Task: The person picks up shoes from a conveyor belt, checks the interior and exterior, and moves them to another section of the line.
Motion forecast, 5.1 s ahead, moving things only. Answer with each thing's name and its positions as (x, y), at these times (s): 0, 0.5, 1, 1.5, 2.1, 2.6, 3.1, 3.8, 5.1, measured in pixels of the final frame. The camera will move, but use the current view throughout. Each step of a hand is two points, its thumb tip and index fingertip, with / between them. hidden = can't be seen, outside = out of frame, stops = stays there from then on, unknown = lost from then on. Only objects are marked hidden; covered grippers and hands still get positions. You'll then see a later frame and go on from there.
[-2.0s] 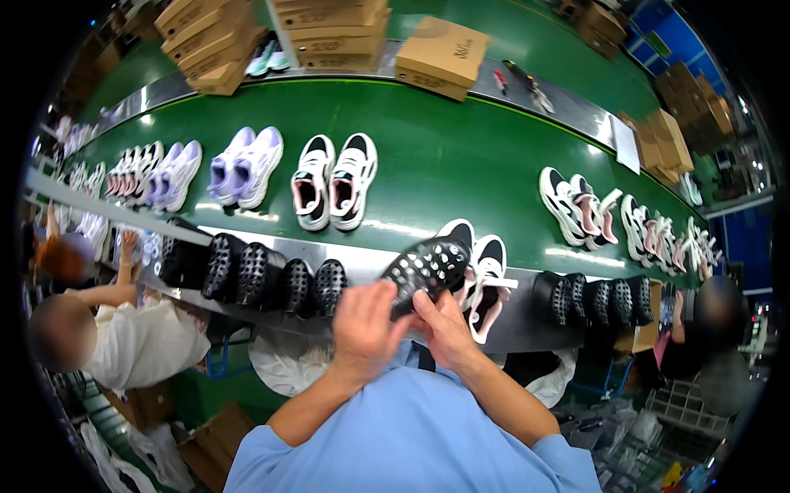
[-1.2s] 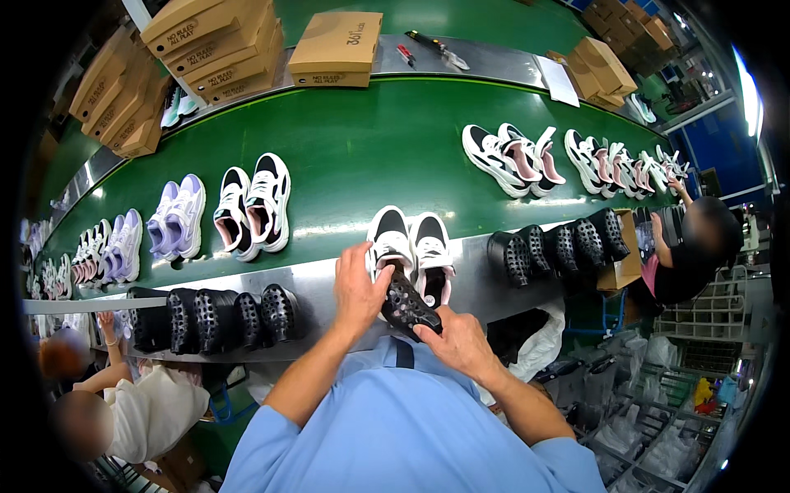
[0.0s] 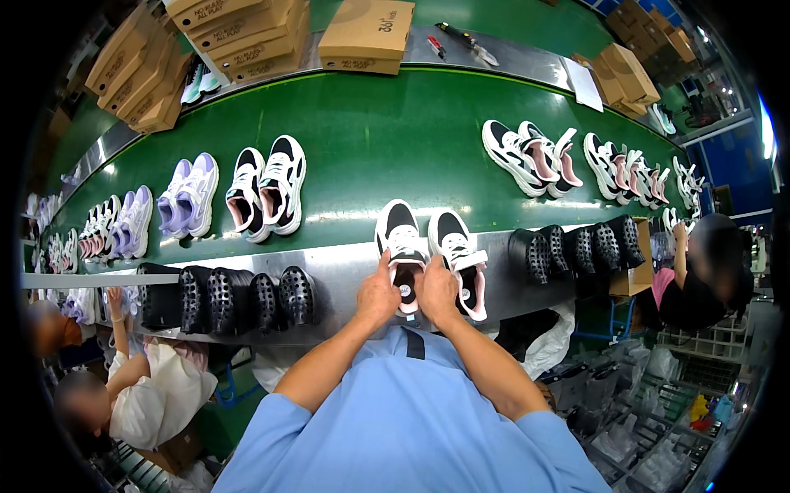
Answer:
black and white sneaker with pink lining: (401, 255) (401, 251) (394, 243) (389, 235) (332, 180) (296, 189) stops
black and white sneaker with pink lining: (458, 261) (456, 262) (432, 252) (429, 241) (369, 184) (334, 181) stops
black and white sneaker with pink lining: (512, 158) (512, 158) (512, 158) (512, 158) (512, 158) (486, 156) (410, 259) (411, 274) (411, 274)
black and white sneaker with pink lining: (548, 158) (548, 158) (548, 158) (548, 158) (548, 158) (517, 166) (453, 245) (463, 277) (462, 262)
left hand: (393, 288)/(382, 252) (415, 321)/(421, 294) (428, 314)/(426, 295) (427, 301)/(421, 290) (371, 228)/(365, 216) (378, 267)/(371, 248) (416, 261)/(417, 230) (456, 233)/(446, 241) (460, 254)/(438, 261)
right hand: (413, 271)/(431, 267) (473, 288)/(481, 282) (436, 279)/(443, 274) (438, 267)/(446, 260) (536, 191)/(545, 186) (499, 171)/(507, 166) (429, 280)/(440, 270) (470, 268)/(473, 270) (606, 265)/(619, 268)

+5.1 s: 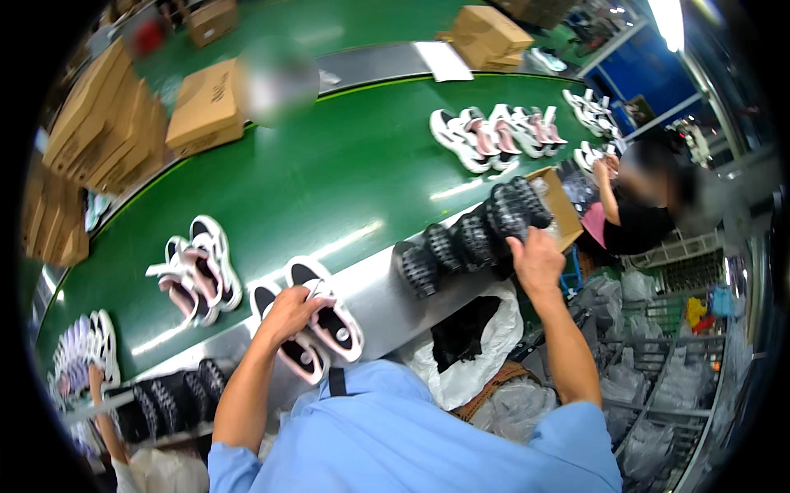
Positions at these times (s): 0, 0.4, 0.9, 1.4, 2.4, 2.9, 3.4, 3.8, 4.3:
black and white sneaker with pink lining: (290, 335) (290, 335) (290, 335) (290, 335) (303, 311) (300, 291) (300, 291) (307, 299) (308, 308)
black and white sneaker with pink lining: (327, 308) (329, 310) (345, 297) (345, 296) (348, 288) stops
black perforated shoe insert: (510, 216) (348, 329) (354, 311) hidden hidden hidden hidden hidden hidden
black perforated shoe insert: hidden hidden hidden (148, 400) (141, 413) (282, 346) (320, 354) (330, 344) hidden
left hand: (328, 299)/(315, 311) (339, 299)/(333, 301) (350, 322)/(331, 276) (309, 357)/(286, 348) (159, 428)/(144, 431) (276, 358)/(252, 333) (306, 318)/(300, 314) (300, 299)/(289, 288) (306, 306)/(305, 308)
right hand: (505, 244)/(524, 241) (364, 342)/(385, 339) (363, 328)/(374, 304) (358, 308)/(369, 297) (327, 354)/(338, 351) (285, 353)/(284, 341) (328, 378)/(353, 353) (348, 356)/(372, 343) (321, 342)/(319, 333)

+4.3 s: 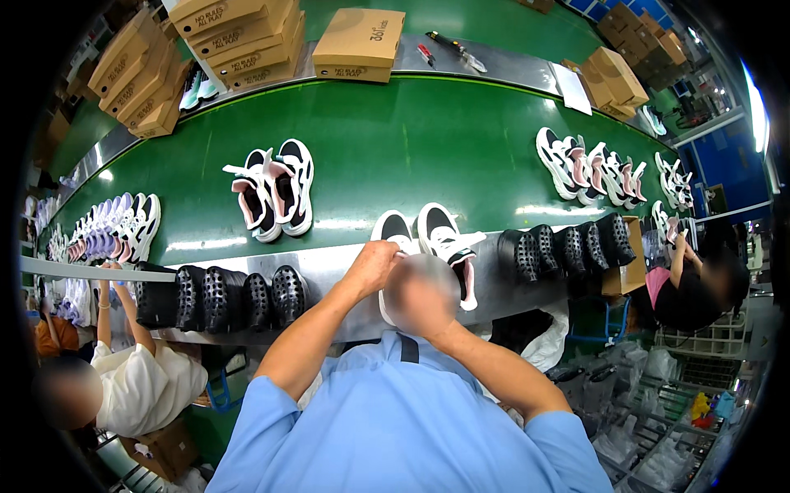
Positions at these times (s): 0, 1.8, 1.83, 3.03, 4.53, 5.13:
black and white sneaker with pink lining: (394, 259) (390, 263) (388, 263) (385, 262) (373, 316) (373, 271)
left hand: (400, 255)/(397, 257) (373, 288)/(362, 269) (373, 290)/(362, 270) (362, 310)/(344, 268) (343, 320)/(353, 278) (366, 308)/(354, 298)
right hand: (400, 294)/(401, 285) (377, 272)/(374, 259) (377, 267)/(377, 256) (402, 277)/(404, 272) (384, 305)/(407, 302) (381, 294)/(382, 287)

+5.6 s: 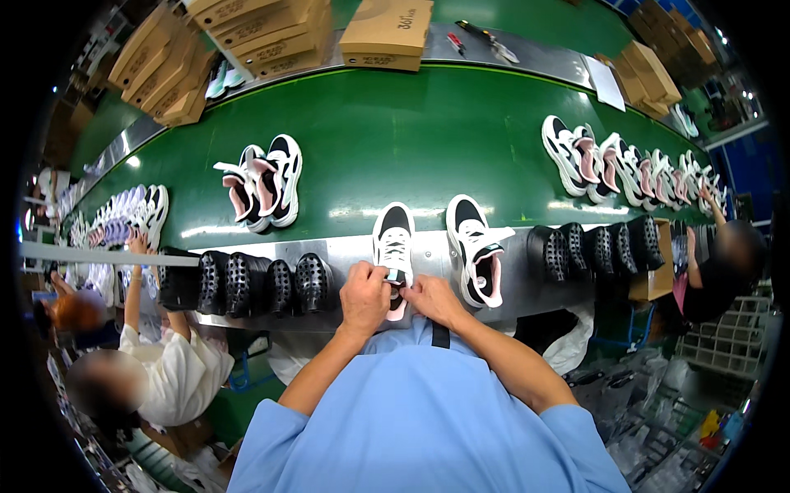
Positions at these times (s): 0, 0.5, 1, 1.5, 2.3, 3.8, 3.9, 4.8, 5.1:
black and white sneaker with pink lining: (394, 258) (397, 256) (397, 256) (397, 256) (397, 256) (397, 256) (397, 256) (418, 253) (420, 246)
black and white sneaker with pink lining: (475, 251) (480, 251) (482, 258) (479, 252) (475, 255) (467, 250) (472, 252) (469, 253) (459, 250)
left hand: (386, 282)/(385, 275) (452, 292)/(442, 268) (449, 269)/(444, 255) (467, 277)/(448, 281) (454, 281)/(441, 285) (453, 282)/(447, 282) (447, 290)/(441, 288) (412, 311)/(414, 300) (434, 316)/(443, 292)
right hand: (407, 293)/(421, 293) (490, 277)/(503, 271) (466, 283)/(463, 265) (445, 284)/(452, 289) (461, 287)/(459, 293) (465, 280)/(468, 288) (473, 284)/(477, 289) (465, 282)/(479, 268) (462, 282)/(467, 266)

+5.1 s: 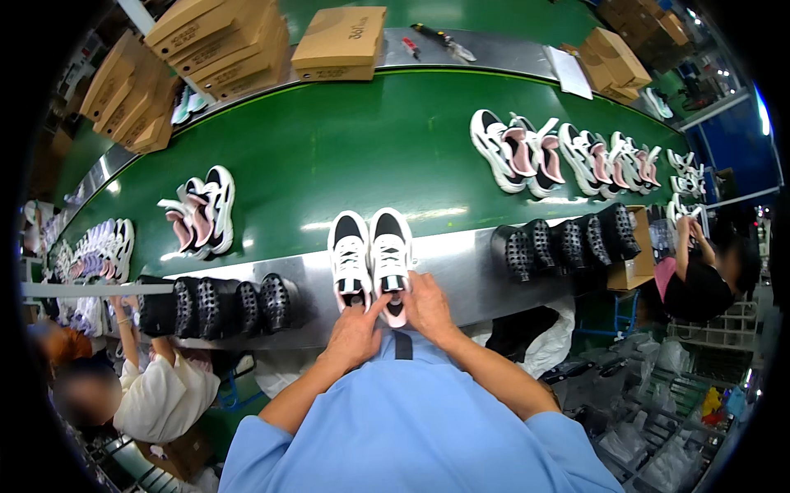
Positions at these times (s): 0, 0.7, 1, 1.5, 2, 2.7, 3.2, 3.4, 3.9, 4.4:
black and white sneaker with pink lining: (351, 263) (301, 187) (290, 193) stops
black and white sneaker with pink lining: (391, 264) (337, 185) (324, 184) stops
black and white sneaker with pink lining: (499, 150) (499, 150) (492, 141) (392, 253) (384, 268) stops
black and white sneaker with pink lining: (537, 155) (537, 155) (520, 155) (436, 243) (427, 265) (448, 260) (444, 258) (445, 259) (453, 251) (448, 247)
black perforated shoe insert: hidden hidden hidden hidden (596, 236) (596, 236) (600, 236) (485, 287) (454, 271) hidden
left hand: (378, 332)/(384, 306) (328, 233)/(327, 213) (347, 245)/(340, 226) (399, 266)/(382, 217) (423, 239)/(410, 234) (434, 252)/(414, 252) (429, 252)/(413, 253) (439, 252)/(417, 252) (455, 256)/(450, 243) (437, 263)/(429, 226)
right hand: (404, 295)/(409, 277) (514, 201)/(515, 162) (500, 180)/(505, 170) (409, 304)/(413, 289) (439, 273)/(446, 270) (575, 262)/(592, 262) (594, 259)/(609, 266) (493, 307)/(509, 311) (448, 287)/(463, 278) (450, 267)/(468, 263)

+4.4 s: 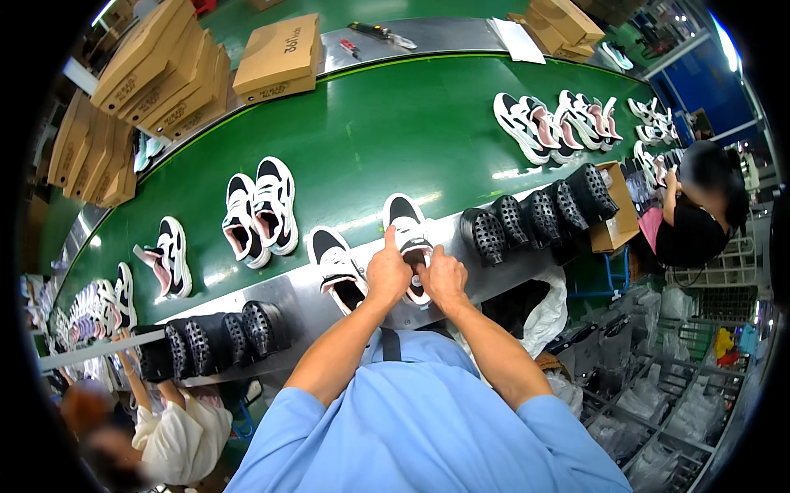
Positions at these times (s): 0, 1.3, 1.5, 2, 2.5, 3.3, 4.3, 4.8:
black and white sneaker with pink lining: (338, 271) (362, 272) (366, 271) (365, 254) (365, 254) (360, 261) (363, 265) (362, 272)
black perforated shoe insert: (178, 350) (181, 353) (158, 345) (334, 328) (375, 316) hidden hidden hidden
left hand: (403, 265)/(388, 228) (191, 372)/(174, 375) (182, 374)/(160, 376) (333, 286)/(327, 261) (363, 278)/(360, 275) (372, 267)/(377, 264) (345, 290)/(338, 271) (365, 296)/(364, 288)
right hand: (418, 267)/(437, 259) (380, 327)/(393, 323) (368, 321)/(378, 315) (342, 344)/(336, 318) (384, 342)/(411, 325) (372, 289)/(373, 286) (356, 293)/(344, 278) (374, 244)/(373, 254)

